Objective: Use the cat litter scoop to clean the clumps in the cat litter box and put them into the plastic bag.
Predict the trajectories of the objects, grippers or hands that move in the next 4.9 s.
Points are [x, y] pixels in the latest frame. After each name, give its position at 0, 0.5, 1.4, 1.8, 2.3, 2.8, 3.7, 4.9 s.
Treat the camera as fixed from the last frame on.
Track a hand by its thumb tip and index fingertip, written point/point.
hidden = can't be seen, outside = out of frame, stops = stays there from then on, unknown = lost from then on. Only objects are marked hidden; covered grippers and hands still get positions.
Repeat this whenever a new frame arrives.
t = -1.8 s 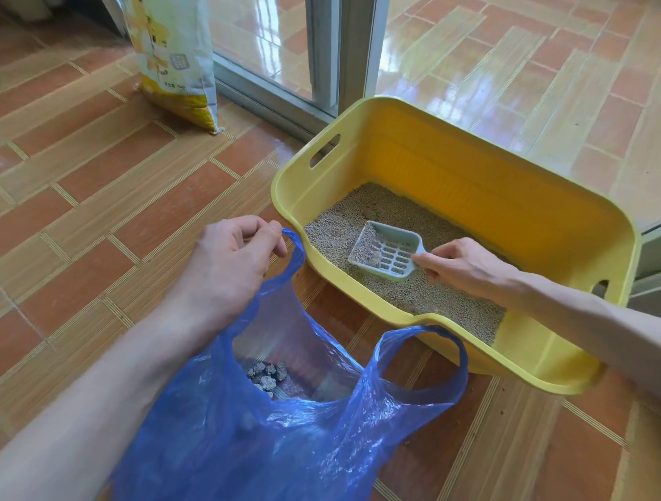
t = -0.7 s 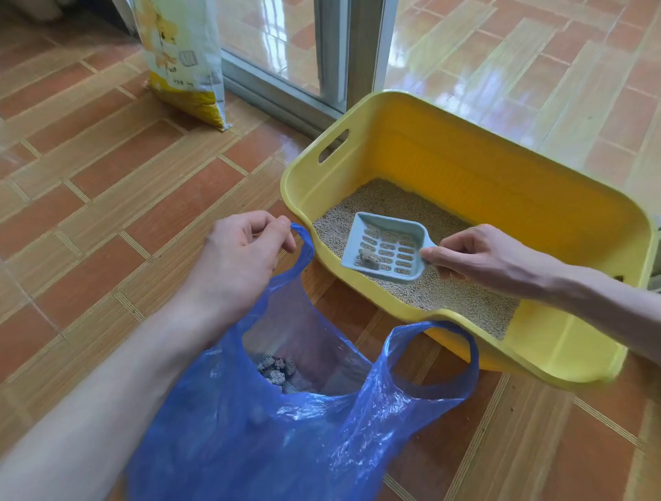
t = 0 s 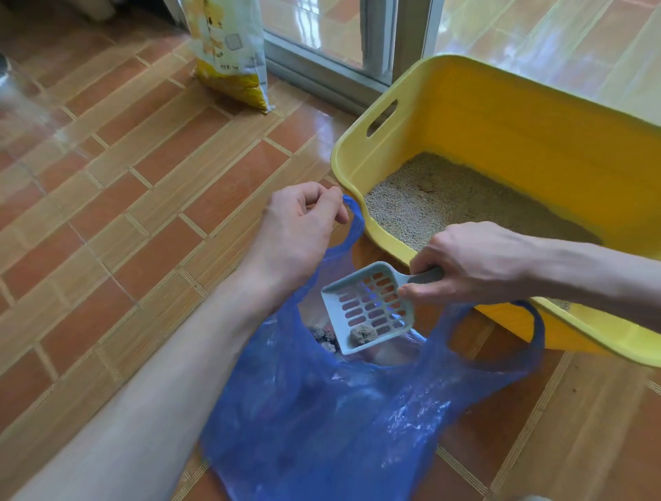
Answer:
light blue slotted litter scoop: [372, 306] [347, 308] [344, 302] [438, 241] [517, 207] [489, 213] [465, 216] [441, 231]
blue plastic bag: [346, 393] [343, 395] [340, 390] [343, 377] [349, 370] [350, 366] [350, 368] [351, 372]
small gray litter clump: [362, 335] [348, 327] hidden hidden hidden hidden hidden hidden
right hand: [397, 289]/[437, 277] [366, 296]/[392, 292] [377, 299]/[406, 301] [470, 230]/[525, 244] [534, 185]/[588, 201] [502, 195]/[543, 203] [493, 203]/[524, 228] [481, 217]/[518, 250]

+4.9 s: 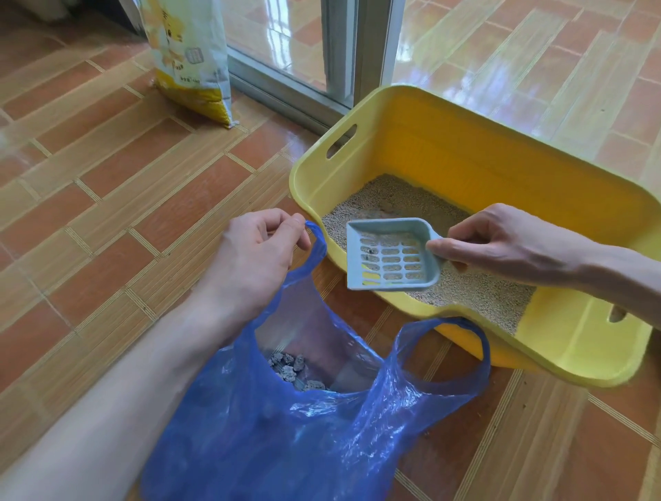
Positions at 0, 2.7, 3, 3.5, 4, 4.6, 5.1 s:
light blue slotted litter scoop: [396, 255] [358, 300] [444, 217] [418, 203] [398, 192] [396, 218] [415, 218]
blue plastic bag: [303, 406] [292, 413] [292, 407] [296, 395] [298, 387] [297, 388] [307, 390]
left hand: [299, 214]/[304, 250] [292, 214]/[298, 250] [296, 218]/[298, 255] [294, 221]/[297, 258] [288, 217]/[293, 252] [294, 212]/[295, 249] [313, 215]/[314, 249]
right hand: [431, 244]/[467, 275] [390, 268]/[445, 280] [464, 201]/[514, 218] unknown

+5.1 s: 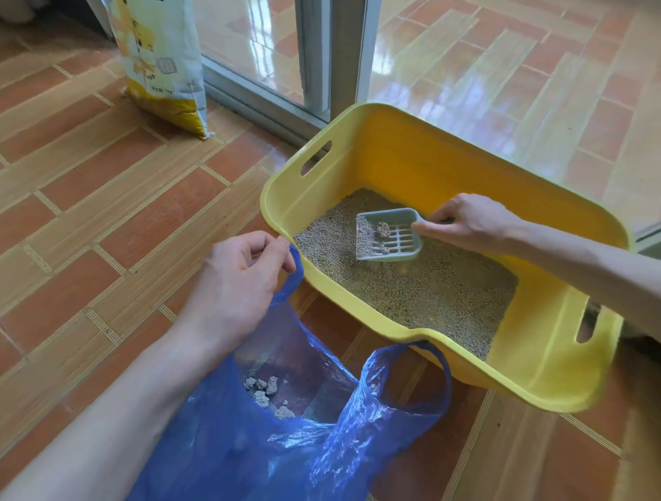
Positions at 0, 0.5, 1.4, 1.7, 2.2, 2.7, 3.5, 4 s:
light blue slotted litter scoop: [391, 236] [388, 243] [357, 296] [310, 340] [274, 361] [276, 358] [474, 264] [487, 299]
blue plastic bag: [274, 426] [275, 424] [268, 434] [255, 451] [246, 459] [246, 459] [262, 453] [262, 455]
small gray litter clump: [383, 229] [376, 236] [338, 285] [292, 329] [264, 360] hidden hidden hidden
left hand: [282, 237]/[284, 273] [282, 237]/[285, 274] [271, 234]/[276, 271] [249, 234]/[254, 272] [244, 236]/[250, 276] [257, 237]/[262, 275] [290, 233]/[294, 274] [293, 232]/[295, 273]
right hand: [414, 222]/[436, 240] [412, 231]/[439, 253] [386, 275]/[444, 274] [332, 315]/[381, 302] [314, 330]/[326, 340] [320, 348]/[339, 349] [517, 277]/[519, 269] [522, 299]/[541, 298]

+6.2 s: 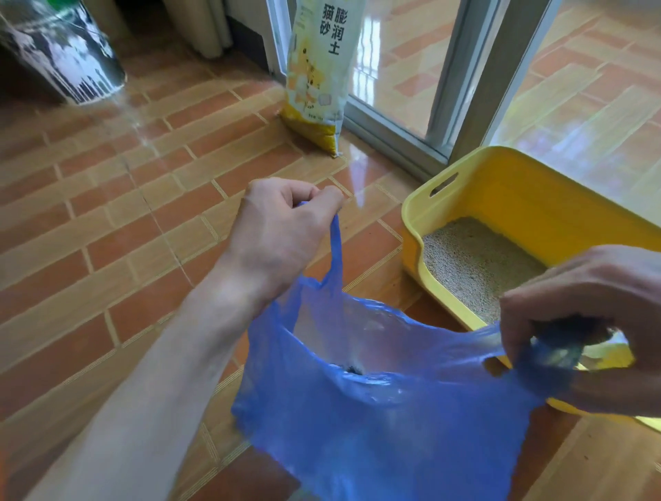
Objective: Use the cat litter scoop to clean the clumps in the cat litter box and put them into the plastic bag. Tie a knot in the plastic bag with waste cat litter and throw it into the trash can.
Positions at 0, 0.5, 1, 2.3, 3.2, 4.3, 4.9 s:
blue plastic bag: hidden hidden [409, 239] [400, 261] [395, 281] [389, 284] [407, 301]

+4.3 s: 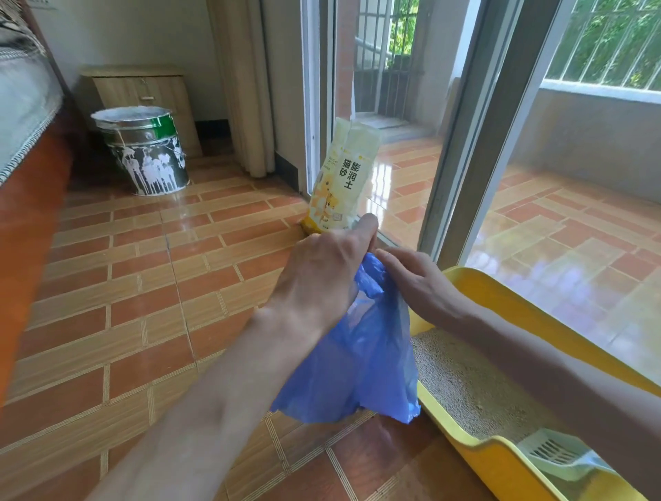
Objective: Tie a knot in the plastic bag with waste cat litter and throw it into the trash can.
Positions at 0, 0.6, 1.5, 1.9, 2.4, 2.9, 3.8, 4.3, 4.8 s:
blue plastic bag: [359, 351] [372, 367] [363, 352] [365, 356] [368, 360] [371, 371] [364, 366] [354, 361] [339, 366]
left hand: [343, 265]/[366, 243] [351, 286]/[364, 264] [330, 268]/[335, 276] [304, 267]/[283, 285] [282, 298]/[256, 316] [275, 328]/[253, 344] [268, 294]/[262, 311] [369, 251]/[365, 267] [350, 275]/[350, 270]
right hand: [373, 247]/[367, 270] [363, 244]/[350, 260] [409, 249]/[407, 253] [421, 254]/[430, 263] [440, 275]/[449, 281] [462, 298]/[469, 303] [462, 287]/[465, 294] [390, 264]/[378, 262] [356, 267]/[362, 254]

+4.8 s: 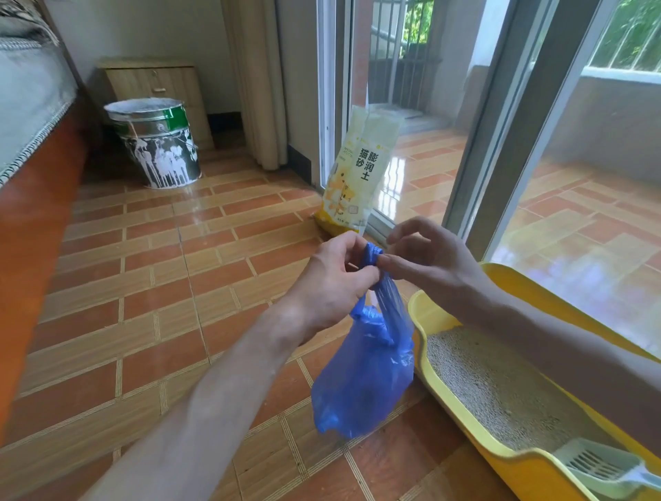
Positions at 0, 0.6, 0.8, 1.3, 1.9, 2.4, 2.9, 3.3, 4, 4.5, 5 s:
blue plastic bag: [365, 369] [348, 243] [358, 83] hidden hidden hidden outside outside outside outside outside
left hand: [377, 270]/[376, 264] [339, 177]/[343, 181] [342, 33]/[335, 59] unknown
right hand: [383, 261]/[389, 247] [360, 184]/[369, 195] [376, 33]/[390, 47] unknown

